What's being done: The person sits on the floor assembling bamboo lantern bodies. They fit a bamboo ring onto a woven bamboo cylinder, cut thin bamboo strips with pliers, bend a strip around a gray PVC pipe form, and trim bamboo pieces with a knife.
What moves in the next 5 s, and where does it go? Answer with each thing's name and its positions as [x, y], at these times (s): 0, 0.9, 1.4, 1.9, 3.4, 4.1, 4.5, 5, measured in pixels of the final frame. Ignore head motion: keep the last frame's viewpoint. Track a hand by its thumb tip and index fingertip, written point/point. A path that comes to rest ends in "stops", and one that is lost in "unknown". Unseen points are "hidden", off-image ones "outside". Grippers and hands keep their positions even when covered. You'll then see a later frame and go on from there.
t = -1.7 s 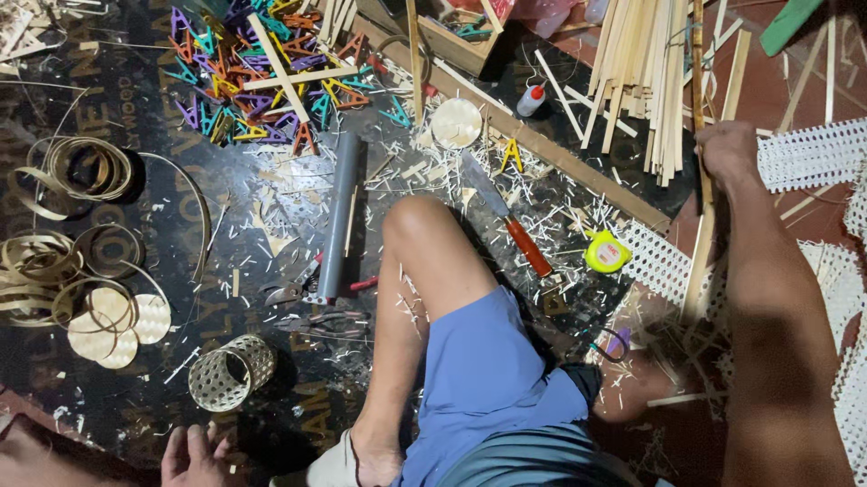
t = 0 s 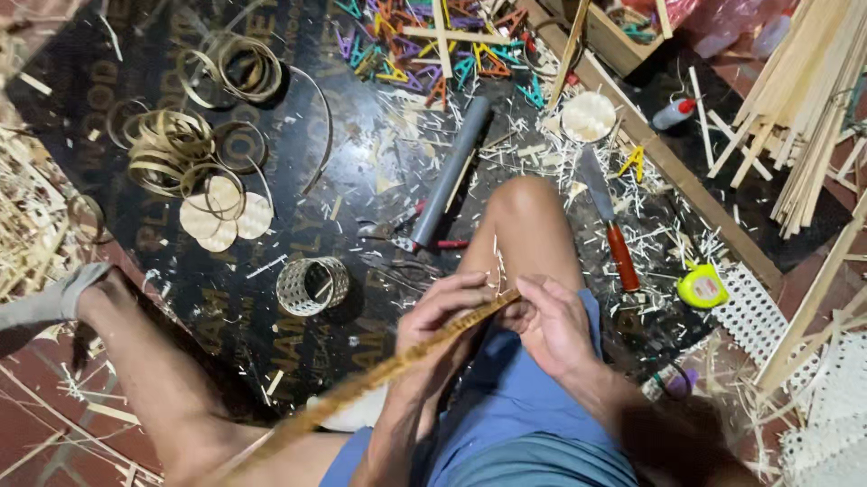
red-handled pruning shears: [413, 237] [413, 237] [413, 237] [413, 237] [413, 237] [391, 242] [381, 228] [366, 269]
long bamboo strip with mottled brown back: [373, 376] [333, 162] [354, 161] [374, 158] [345, 276] [334, 209] [348, 155] [403, 164]
left hand: [473, 312]/[472, 282] [347, 186]/[354, 157] [353, 178]/[370, 155] [388, 209]/[404, 192] [364, 285]/[347, 270] [322, 263]/[310, 245] [317, 237]/[306, 226] [346, 238]/[345, 221]
right hand: [527, 283]/[519, 283] [595, 86]/[592, 78] [595, 102]/[595, 96] [433, 267]/[437, 266] [385, 301]/[373, 284] [428, 230]/[417, 189] [421, 222]/[416, 205] [411, 262]/[406, 242]

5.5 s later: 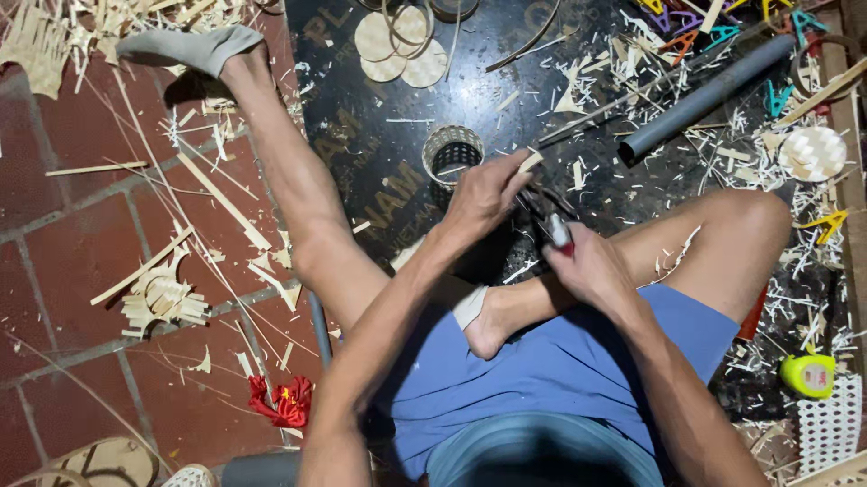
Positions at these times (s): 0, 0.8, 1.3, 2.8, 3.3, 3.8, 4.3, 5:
red-handled pruning shears: [555, 227] [535, 253] [535, 253] [535, 253] [632, 278] [645, 263] [641, 279] [637, 356]
long bamboo strip with mottled brown back: [650, 84] [650, 84] [624, 90] [746, 92] [623, 144] [646, 180] [701, 122] [612, 77]
short thin bamboo strip: [522, 166] [504, 185] [471, 226] hidden hidden hidden [497, 231] [509, 178]
left hand: [527, 177]/[529, 150] [495, 174]/[493, 167] [457, 125]/[473, 105] [592, 189]/[590, 160] [542, 176]/[547, 156] [568, 201]/[574, 189] [571, 219]/[566, 210] [503, 181]/[501, 176]
right hand: [545, 250]/[561, 233] [537, 168]/[529, 167] [593, 120]/[587, 128] [509, 243]/[509, 218] [605, 290]/[616, 258] [602, 275]/[607, 258] [607, 293]/[620, 278] [588, 128]/[608, 134]

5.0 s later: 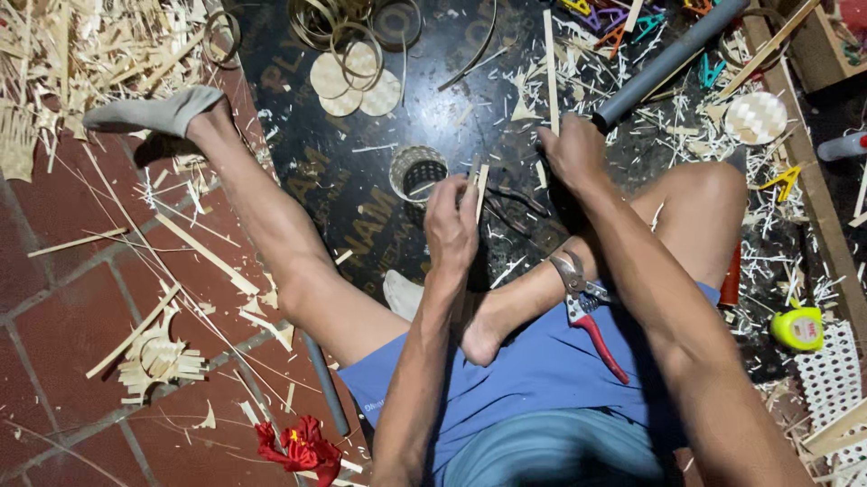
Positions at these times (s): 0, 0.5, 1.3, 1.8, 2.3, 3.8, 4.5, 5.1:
red-handled pruning shears: [585, 304] [585, 304] [585, 304] [585, 304] [585, 304] [585, 304] [587, 304] [615, 253]
long bamboo strip with mottled brown back: [551, 74] hidden hidden hidden [170, 205] stops
long pale bamboo strip: hidden hidden hidden outside [816, 299] [515, 58] [586, 109] [573, 133]
short thin bamboo strip: [473, 183] [444, 284] [451, 259] [462, 250] [506, 228] hidden hidden hidden
short pale bamboo piece: [481, 196] [446, 192] stops
left hand: [468, 186]/[465, 182] [414, 227]/[418, 221] [415, 200]/[428, 203] [429, 195]/[440, 198] [470, 180]/[481, 180] [521, 117]/[519, 101] [495, 170]/[502, 141] [468, 199]/[477, 171]
right hand: [542, 125]/[562, 127] [435, 115]/[443, 79] outside outside [706, 341]/[705, 334] [506, 168]/[503, 158] [578, 355]/[600, 283] [613, 289]/[595, 253]

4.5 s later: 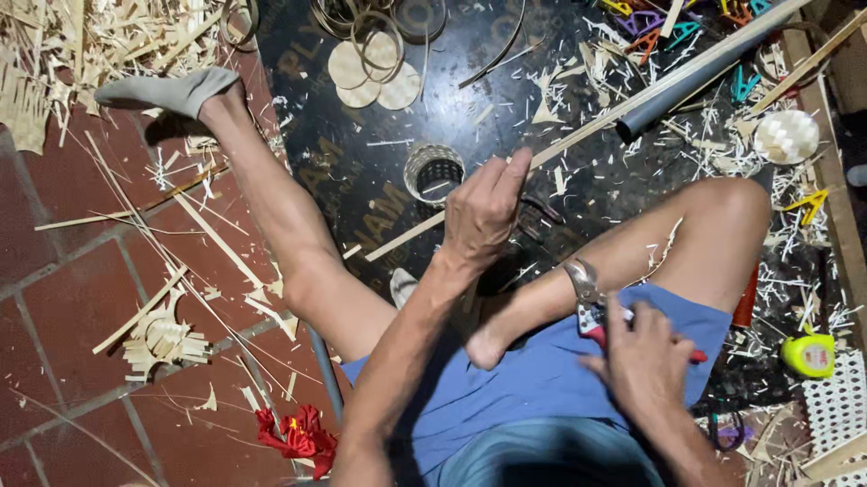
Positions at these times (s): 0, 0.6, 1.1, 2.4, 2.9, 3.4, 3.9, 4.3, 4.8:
red-handled pruning shears: [596, 318] [631, 270] [596, 238] [604, 323] [604, 323] [604, 323] [604, 323] [622, 309] [613, 310]
long pale bamboo strip: [610, 118] [594, 141] [581, 140] [611, 81] [614, 97] [582, 63] [664, 43] [677, 54] [518, 133]
left hand: [513, 178]/[524, 149] [484, 206]/[495, 178] [480, 214]/[488, 187] [472, 196]/[468, 172] [449, 145]/[462, 131] [587, 109]/[585, 88] [599, 109]/[606, 73] [604, 108]/[616, 72] [470, 178]/[469, 167]
right hand: [582, 366]/[610, 296] [624, 304]/[608, 266] [587, 270]/[573, 232] [581, 136]/[583, 159] [570, 142]/[562, 147] [573, 182]/[564, 171] [545, 147]/[555, 120] [561, 291]/[578, 234] [606, 346]/[638, 284]

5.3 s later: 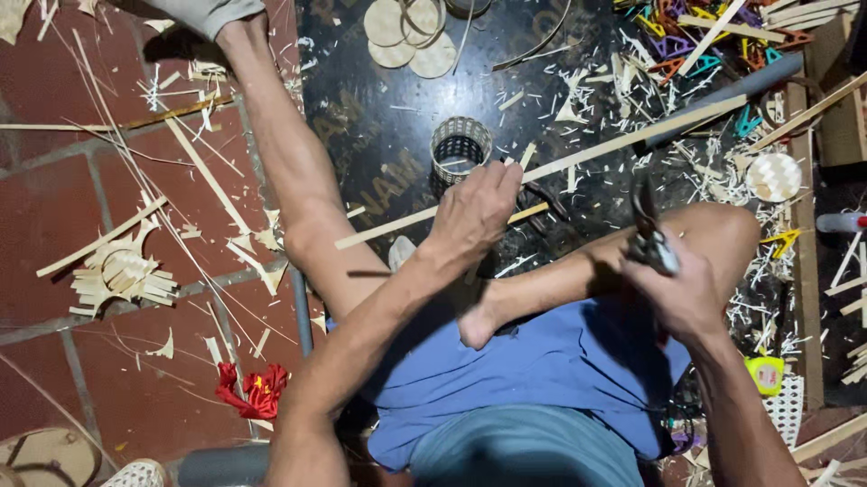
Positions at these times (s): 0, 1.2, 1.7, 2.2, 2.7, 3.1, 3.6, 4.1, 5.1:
red-handled pruning shears: [653, 246] [622, 316] [639, 338] stops
long pale bamboo strip: [562, 164] [655, 44] [634, 25] [557, 62] hidden hidden hidden hidden hidden
long pale bamboo strip: hidden hidden hidden hidden hidden hidden hidden outside [738, 196]
short thin bamboo strip: hidden [503, 217] [433, 230] [490, 293] [474, 282] [494, 263] [489, 271] [491, 273] [603, 274]
left hand: [498, 192]/[509, 179] [560, 198]/[549, 195] [448, 191]/[455, 171] [491, 222]/[504, 216] [480, 227]/[490, 220] [504, 204]/[510, 198] [499, 211]/[506, 204] [503, 218]/[508, 211] [657, 192]/[668, 189]
right hand: [635, 270]/[634, 249] [613, 321]/[642, 285] [662, 67]/[670, 66] [573, 90]/[575, 67] outside [846, 285]/[853, 290] outside [862, 303]/[850, 303] [676, 284]/[675, 268]

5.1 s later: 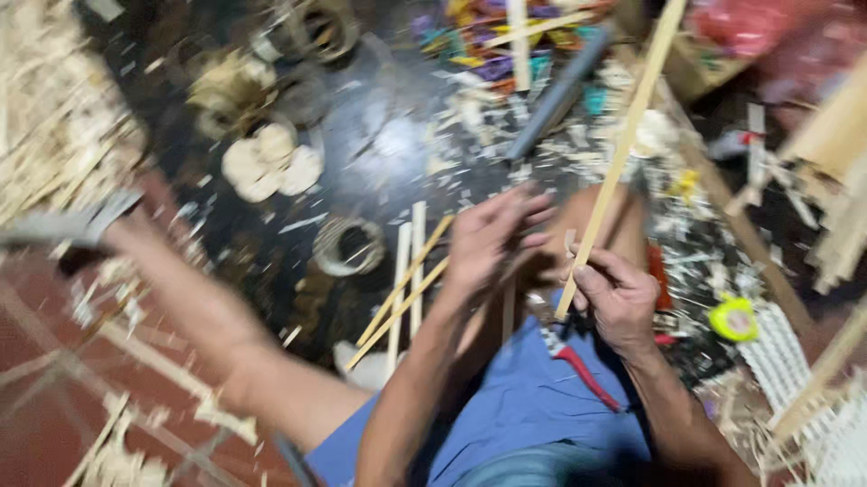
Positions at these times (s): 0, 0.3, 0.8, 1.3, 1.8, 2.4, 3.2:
red-handled pruning shears: [562, 352] [562, 352] [562, 352] [562, 352] [600, 332] [555, 297] [554, 367]
long pale bamboo strip: [623, 149] [489, 96] [485, 58] [529, 38] [546, 130] [597, 206] [650, 173]
short thin bamboo strip: [509, 291] [483, 250] hidden hidden hidden hidden [323, 115]
left hand: [514, 200]/[532, 188] [470, 163]/[483, 146] [443, 137]/[429, 104] [465, 114]/[448, 81] [439, 208]/[444, 179] [486, 277]/[496, 245] [378, 75]/[382, 78]
right hand: [582, 268]/[575, 253] [487, 239]/[483, 220] [437, 180]/[439, 167] [453, 241]/[451, 223] [601, 355]/[612, 307] [550, 321]/[550, 286] [655, 201]/[654, 206]

